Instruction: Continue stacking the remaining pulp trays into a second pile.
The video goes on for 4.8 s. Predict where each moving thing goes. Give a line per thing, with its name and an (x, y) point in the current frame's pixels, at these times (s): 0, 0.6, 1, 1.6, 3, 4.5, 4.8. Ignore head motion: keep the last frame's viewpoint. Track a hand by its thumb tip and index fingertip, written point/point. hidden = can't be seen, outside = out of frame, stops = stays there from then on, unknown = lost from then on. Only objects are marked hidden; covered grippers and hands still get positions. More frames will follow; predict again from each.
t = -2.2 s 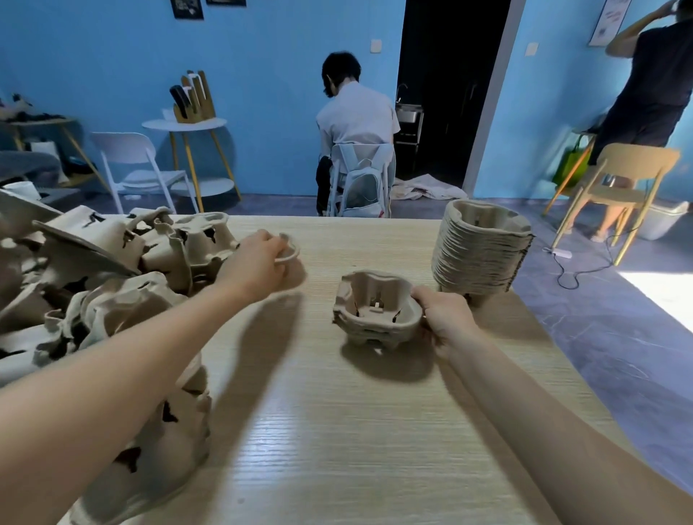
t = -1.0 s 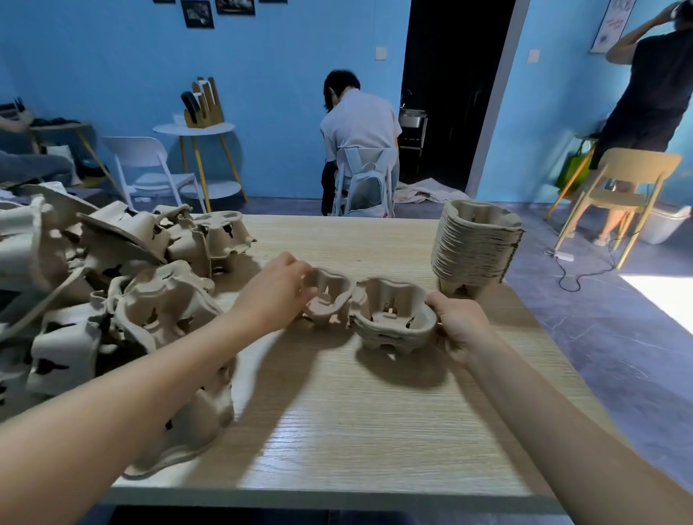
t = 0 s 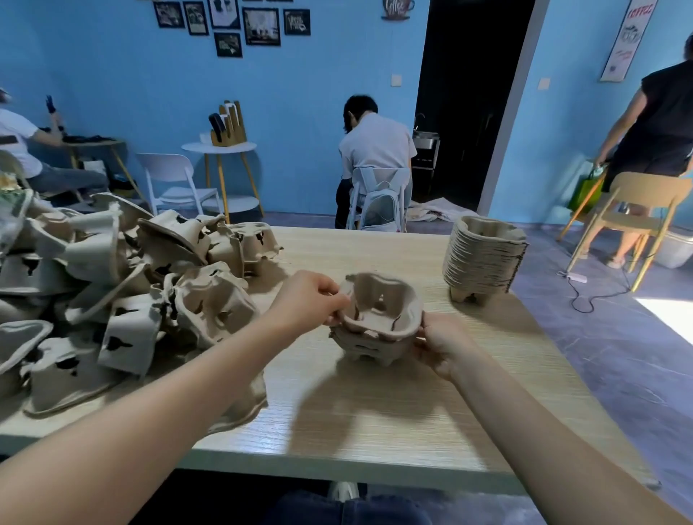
short stack of pulp trays: (375, 341) (375, 347) (353, 352) (345, 341) (356, 361) (369, 339) (372, 341)
brown pulp tray: (378, 307) (377, 320) (351, 328) hidden hidden hidden hidden
brown pulp tray: (214, 308) (214, 308) (214, 308) (228, 308) (357, 328) hidden hidden
brown pulp tray: (233, 401) (233, 401) (233, 401) (233, 401) (233, 401) (275, 345) (300, 342)
left hand: (345, 297)/(345, 306) (349, 299)/(342, 296) (313, 311)/(312, 300) (205, 320)/(225, 318) (352, 343)/(354, 339) (275, 347)/(256, 328) (300, 350)/(282, 310)
right hand: (403, 317)/(400, 316) (407, 313)/(402, 325) (380, 332)/(377, 339) (372, 335)/(370, 342) (387, 324)/(383, 337) (402, 329)/(406, 339) (400, 331)/(407, 341)

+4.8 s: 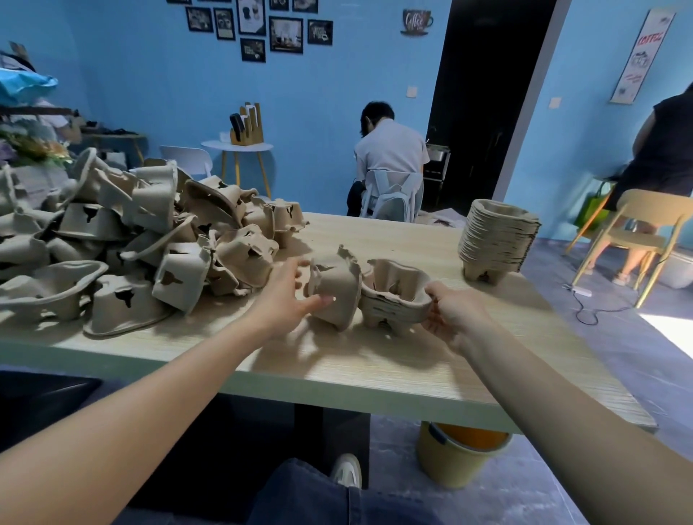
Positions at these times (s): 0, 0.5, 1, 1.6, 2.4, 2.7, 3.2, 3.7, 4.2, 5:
short stack of pulp trays: (396, 297) (367, 298) (370, 298) (369, 308) (360, 297) (353, 286) (354, 275) (358, 275) (379, 275) (363, 266)
brown pulp tray: (334, 289) (316, 292) (299, 224) (373, 271) (363, 275) hidden hidden hidden hidden hidden
brown pulp tray: (248, 257) (248, 257) (248, 257) (248, 257) (248, 257) (247, 246) (278, 235) (297, 226) (294, 240) (361, 166)
left hand: (331, 299)/(315, 265) (342, 266)/(321, 260) (270, 209)/(271, 219) (344, 256)/(337, 245) (318, 255)/(314, 249) (266, 251)/(251, 232) (284, 240)/(282, 239) (302, 269)/(302, 253) (290, 262)/(257, 241) (324, 199)/(327, 200)
right hand: (422, 290)/(429, 296) (395, 288)/(398, 294) (400, 291)/(405, 297) (402, 287)/(399, 295) (389, 289)/(390, 295) (378, 279)/(378, 285) (377, 273)/(379, 277) (383, 275)/(384, 280) (403, 273)/(408, 275) (384, 264)/(388, 268)

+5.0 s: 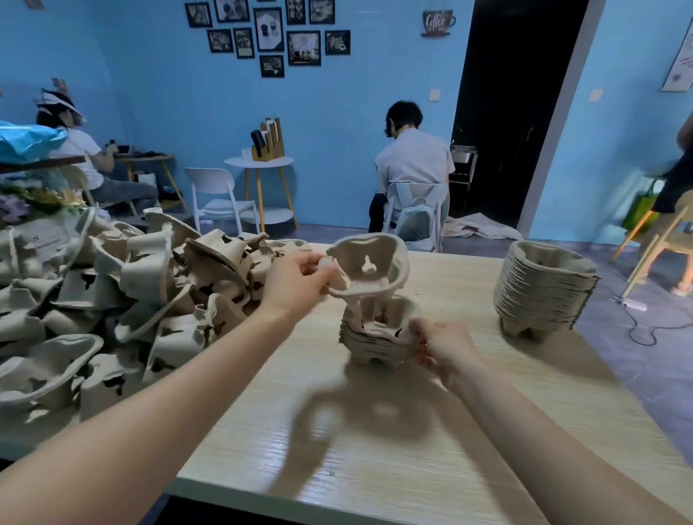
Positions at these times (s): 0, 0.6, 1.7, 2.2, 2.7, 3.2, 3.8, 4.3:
short stack of pulp trays: (380, 332) (382, 340) (384, 309) (389, 314) (398, 327) (398, 338) (398, 334) (404, 325)
brown pulp tray: (367, 266) (400, 311) hidden hidden hidden hidden hidden hidden
brown pulp tray: (284, 255) (284, 255) (294, 255) (315, 269) (336, 279) (405, 291) (402, 308) hidden
brown pulp tray: hidden hidden hidden (288, 253) (288, 253) (288, 253) (288, 253) (324, 274)
left hand: (332, 261)/(337, 261) (358, 294)/(354, 309) (289, 289)/(296, 282) (310, 282)/(316, 282) (311, 263)/(308, 269) (370, 279)/(369, 286) (373, 292)/(371, 288) (315, 282)/(294, 267)
right hand: (405, 328)/(411, 336) (426, 318)/(415, 333) (406, 305)/(411, 307) (412, 311)/(416, 312) (424, 325)/(429, 327) (430, 329)/(427, 328) (427, 316)/(424, 324) (431, 309)/(430, 316)

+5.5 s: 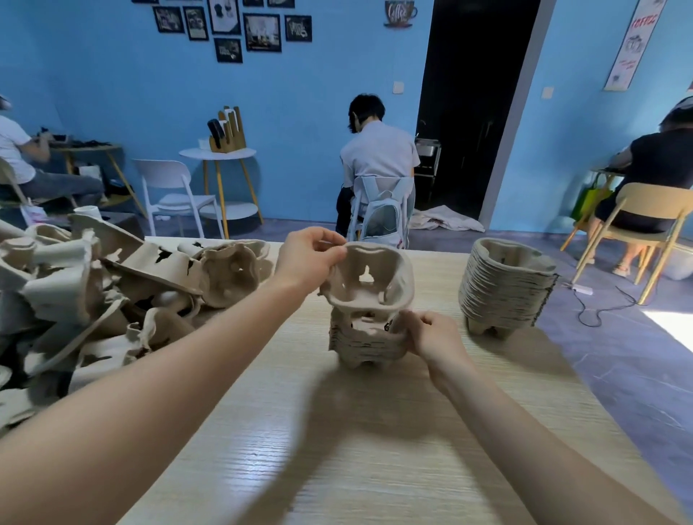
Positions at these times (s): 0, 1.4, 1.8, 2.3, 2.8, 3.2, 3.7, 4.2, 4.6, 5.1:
short stack of pulp trays: (369, 337) (347, 314) (346, 312) (369, 321) (399, 341) (398, 345) (396, 353) (398, 352) (396, 344) (396, 342)
brown pulp tray: (228, 275) (238, 270) (239, 275) (292, 305) (316, 336) (325, 286) (404, 312) (403, 323) (398, 321) hidden
brown pulp tray: hidden hidden hidden hidden (244, 370) (244, 370) (244, 370) (244, 370) (244, 370) (259, 354)
left hand: (342, 247)/(345, 243) (235, 258)/(236, 241) (226, 254)/(224, 247) (266, 289)/(259, 292) (292, 316)/(279, 329) (290, 283)/(293, 294) (369, 301)/(369, 307) (370, 308)/(361, 305) (338, 308)/(333, 299) (273, 339)/(248, 310)
right hand: (394, 308)/(391, 331) (373, 297)/(376, 307) (370, 297)/(373, 307) (391, 311)/(395, 323) (422, 335)/(427, 346) (429, 325)/(426, 342) (438, 332)/(423, 338) (444, 327)/(440, 332) (431, 325)/(426, 318) (433, 326)/(428, 321)

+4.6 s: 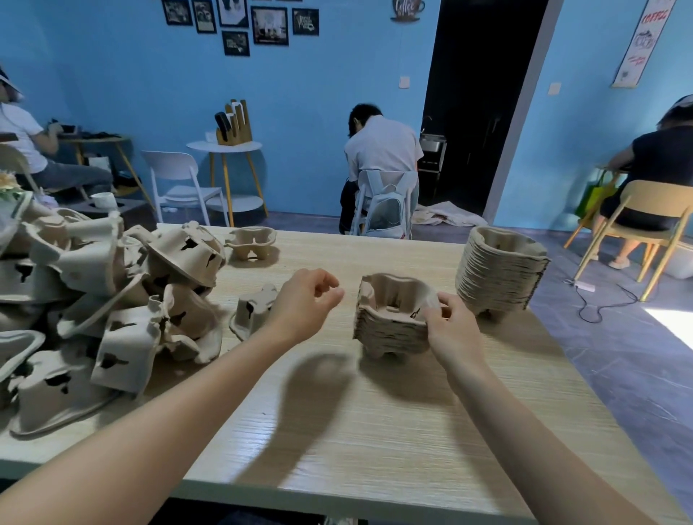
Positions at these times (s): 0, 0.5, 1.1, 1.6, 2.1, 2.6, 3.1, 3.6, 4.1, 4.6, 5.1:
short stack of pulp trays: (394, 320) (395, 319) (397, 320) (396, 320) (379, 323) (377, 327) (379, 330) (359, 322) (314, 324) stops
brown pulp tray: (254, 313) (270, 319) (328, 321) (323, 338) (281, 350) (340, 278) (387, 317) (351, 316) hidden hidden hidden
brown pulp tray: (128, 347) (128, 347) (128, 347) (128, 347) (128, 347) (128, 347) (128, 347) (128, 347) (136, 340) (141, 327) (162, 307)
left hand: (342, 285)/(337, 278) (280, 316)/(257, 289) (325, 307)/(315, 289) (325, 315)/(339, 296) (286, 293)/(282, 301) (307, 261)/(315, 263) (350, 288)/(346, 292) (295, 304)/(292, 296) (174, 331)/(156, 298) (142, 320)/(140, 318) (97, 292)/(100, 296)
right hand: (427, 304)/(423, 297) (430, 304)/(425, 300) (430, 308)/(422, 310) (427, 309)/(420, 312) (411, 308)/(408, 314) (413, 305)/(403, 317) (427, 302)/(407, 319) (390, 307)/(385, 313) (346, 306)/(343, 315) stops

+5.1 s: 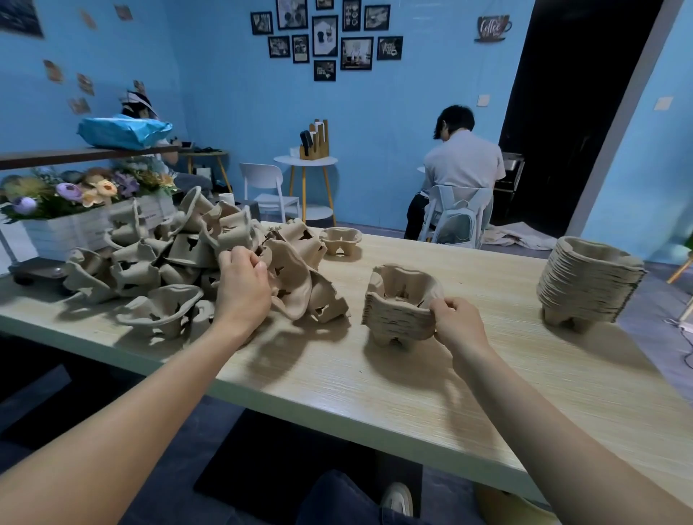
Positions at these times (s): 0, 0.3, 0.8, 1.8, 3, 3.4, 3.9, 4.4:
brown pulp tray: (285, 279) (281, 273) (313, 236) (407, 282) hidden hidden hidden hidden
brown pulp tray: (233, 229) (233, 229) (233, 229) (233, 229) (236, 243) (257, 229) (374, 233) (376, 250)
left hand: (257, 257)/(257, 261) (241, 264)/(243, 268) (272, 241)/(278, 243) (376, 269)/(372, 278) (239, 248)/(229, 243) (242, 222)/(237, 220) (345, 223)/(346, 232) (362, 257)/(340, 215)

